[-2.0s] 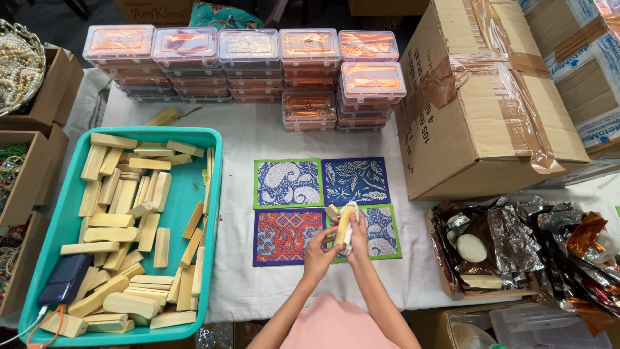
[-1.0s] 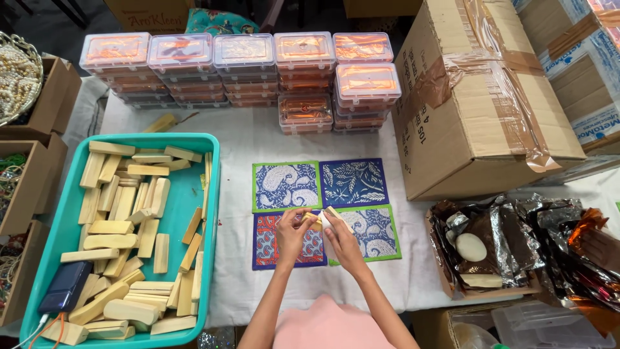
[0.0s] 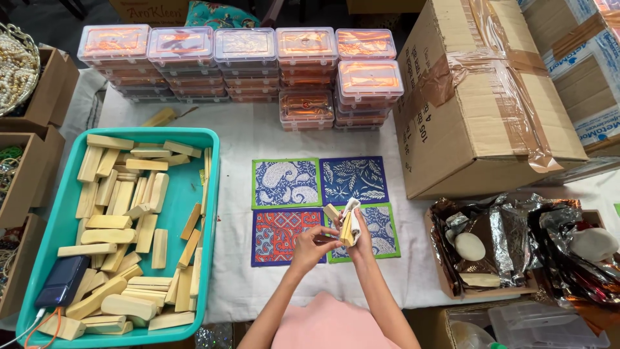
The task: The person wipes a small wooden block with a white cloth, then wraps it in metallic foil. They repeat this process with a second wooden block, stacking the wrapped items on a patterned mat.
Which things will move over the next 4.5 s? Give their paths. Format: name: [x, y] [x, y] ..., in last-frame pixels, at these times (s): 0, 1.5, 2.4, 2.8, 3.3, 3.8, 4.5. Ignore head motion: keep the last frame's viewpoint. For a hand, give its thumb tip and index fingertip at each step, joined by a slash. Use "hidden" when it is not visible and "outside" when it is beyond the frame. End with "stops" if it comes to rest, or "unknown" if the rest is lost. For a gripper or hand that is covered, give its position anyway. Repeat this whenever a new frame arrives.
pale wooden block: [347, 229] [327, 217] [336, 211] [333, 230] [328, 223] [304, 206] [336, 220]
white cloth: [353, 217] [334, 223] [336, 222] [340, 224] [340, 225] [338, 214] [333, 215]
left hand: [338, 242]/[335, 233] [331, 251]/[319, 217] [330, 243]/[319, 213] [343, 251]/[334, 210] [334, 237]/[323, 207] [305, 212]/[306, 205] [333, 240]/[322, 213]
right hand: [358, 210]/[347, 207] [333, 220]/[339, 204] [337, 217]/[337, 207] [343, 217]/[330, 218] [341, 217]/[328, 212] [353, 213]/[341, 206] [344, 215]/[334, 210]

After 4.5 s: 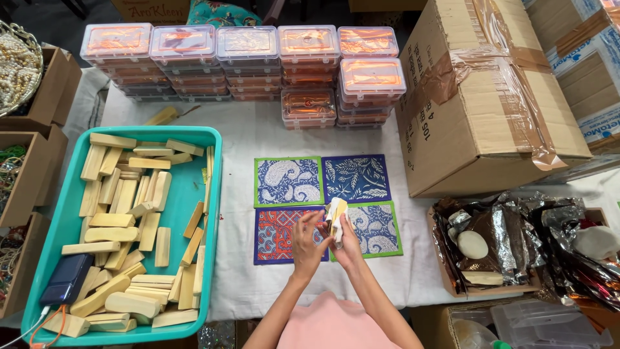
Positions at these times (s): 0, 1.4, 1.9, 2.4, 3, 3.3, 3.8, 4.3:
pale wooden block: [338, 220] [337, 236] [316, 223] [319, 225] [334, 229] [337, 237] [318, 216] [337, 230]
white cloth: [334, 215] [341, 227] [334, 213] [331, 233] [334, 217] [335, 216] [328, 236] [341, 222]
left hand: [335, 240]/[324, 213] [340, 252]/[337, 222] [315, 218]/[310, 209] [313, 217]/[310, 209] [342, 258]/[329, 216] [338, 254]/[330, 216] [322, 231]/[306, 196] [343, 237]/[337, 219]
right hand: [345, 215]/[335, 210] [342, 223]/[334, 218] [343, 219]/[338, 208] [324, 231]/[325, 217] [341, 213]/[332, 210] [345, 213]/[333, 212] [331, 221]/[321, 221] [353, 216]/[340, 214]

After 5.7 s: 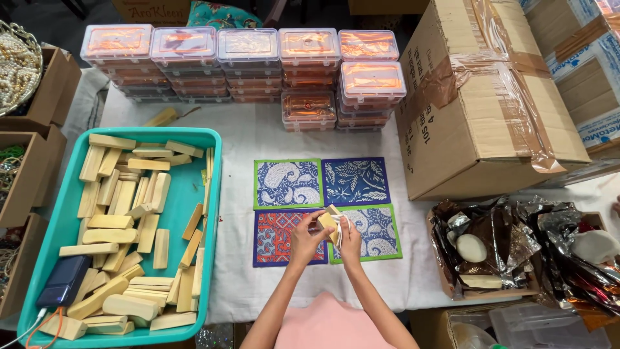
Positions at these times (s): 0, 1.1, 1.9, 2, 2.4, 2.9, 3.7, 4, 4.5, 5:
pale wooden block: [328, 226] [306, 219] [298, 223] stops
pale wooden block with dark streaks: [334, 211] hidden [333, 227] [334, 239] [332, 231] [340, 230] [334, 236] [329, 226] [346, 224] [348, 229]
white cloth: [341, 228] [336, 211] [341, 222] [339, 230] [348, 224] [345, 217] [343, 235] [331, 230] [361, 203] [360, 216]
left hand: [332, 229]/[323, 212] [314, 225]/[304, 212] [328, 227]/[324, 214] [329, 227]/[325, 214] [326, 232]/[320, 225] [334, 241]/[331, 241] [330, 259]/[325, 235] [328, 253]/[321, 228] [340, 243]/[337, 228] [338, 238]/[336, 229]
right hand: [345, 218]/[334, 219] [336, 227]/[339, 208] [338, 218]/[332, 222] [336, 220]/[327, 228] [349, 217]/[342, 220] [350, 214]/[344, 211] [348, 232]/[335, 226] [336, 226]/[329, 221] [367, 207]/[365, 196] [367, 207]/[361, 205]

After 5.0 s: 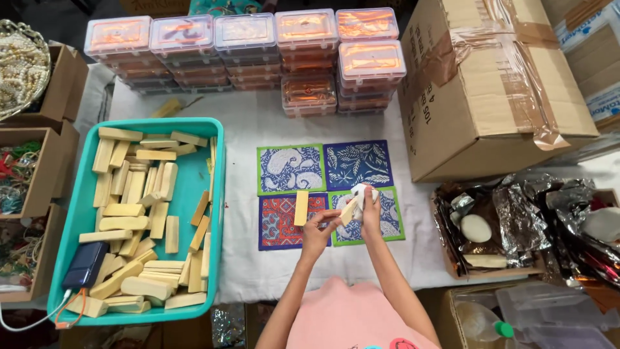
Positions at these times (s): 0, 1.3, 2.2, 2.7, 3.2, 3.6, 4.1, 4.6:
pale wooden block: [301, 207] [301, 207] [315, 199] [316, 198] [316, 198] [318, 198] [324, 198] [328, 196]
pale wooden block with dark streaks: [349, 210] [326, 195] [329, 196] [334, 195] [332, 193] [333, 195] [338, 198] [338, 196]
white cloth: [361, 197] [328, 212] [344, 202] [304, 208] [237, 201] stops
left hand: [339, 219]/[337, 211] [323, 221]/[318, 205] [326, 213]/[319, 204] [299, 212]/[299, 208] [267, 233]/[249, 231] [326, 218]/[323, 205] [307, 215]/[303, 201] [334, 217]/[330, 195]
right hand: [368, 188]/[362, 187] [331, 203]/[327, 198] [346, 200]/[342, 195] [331, 209]/[324, 195] [331, 217]/[333, 197] [330, 219]/[329, 203] [339, 212]/[336, 207] [337, 210]/[337, 203]

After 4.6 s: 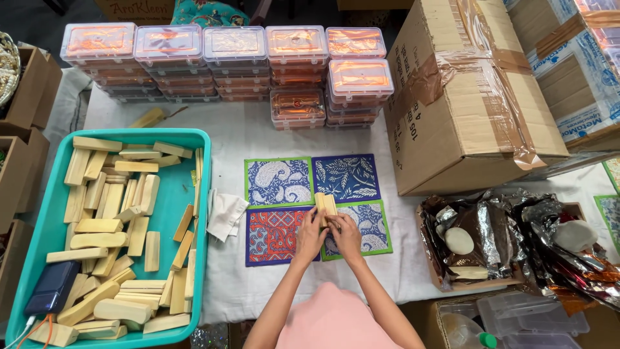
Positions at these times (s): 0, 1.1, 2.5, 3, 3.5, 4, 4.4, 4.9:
pale wooden block: [321, 208] [303, 206] [318, 210] stops
pale wooden block with dark streaks: [330, 208] [329, 209] [326, 211] [323, 216] stops
left hand: [326, 229]/[323, 208] [301, 216]/[296, 211] [321, 220]/[314, 211] [315, 225]/[313, 206] [304, 232]/[297, 210] [311, 227]/[306, 210] stops
right hand: [329, 223]/[329, 216] [328, 226]/[328, 213] [327, 225]/[330, 211] [341, 221]/[344, 209] [367, 220]/[377, 206] [338, 223]/[344, 197] [330, 219]/[328, 203] [332, 222]/[328, 204]

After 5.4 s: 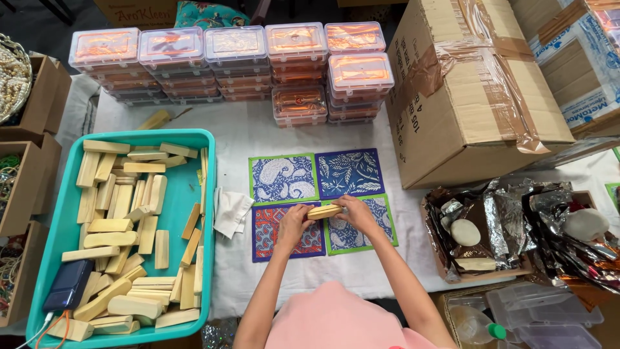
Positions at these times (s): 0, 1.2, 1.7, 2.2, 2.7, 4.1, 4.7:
left hand: [314, 223]/[312, 206] [311, 224]/[307, 203] [310, 222]/[306, 200] [310, 223]/[305, 201] [309, 235]/[295, 206] [297, 244]/[289, 228] [412, 222]/[414, 215]
right hand: [335, 220]/[332, 202] [339, 219]/[333, 197] [336, 218]/[330, 200] [338, 220]/[331, 204] [339, 234]/[351, 198] [443, 215]/[452, 210] [450, 234]/[469, 213]

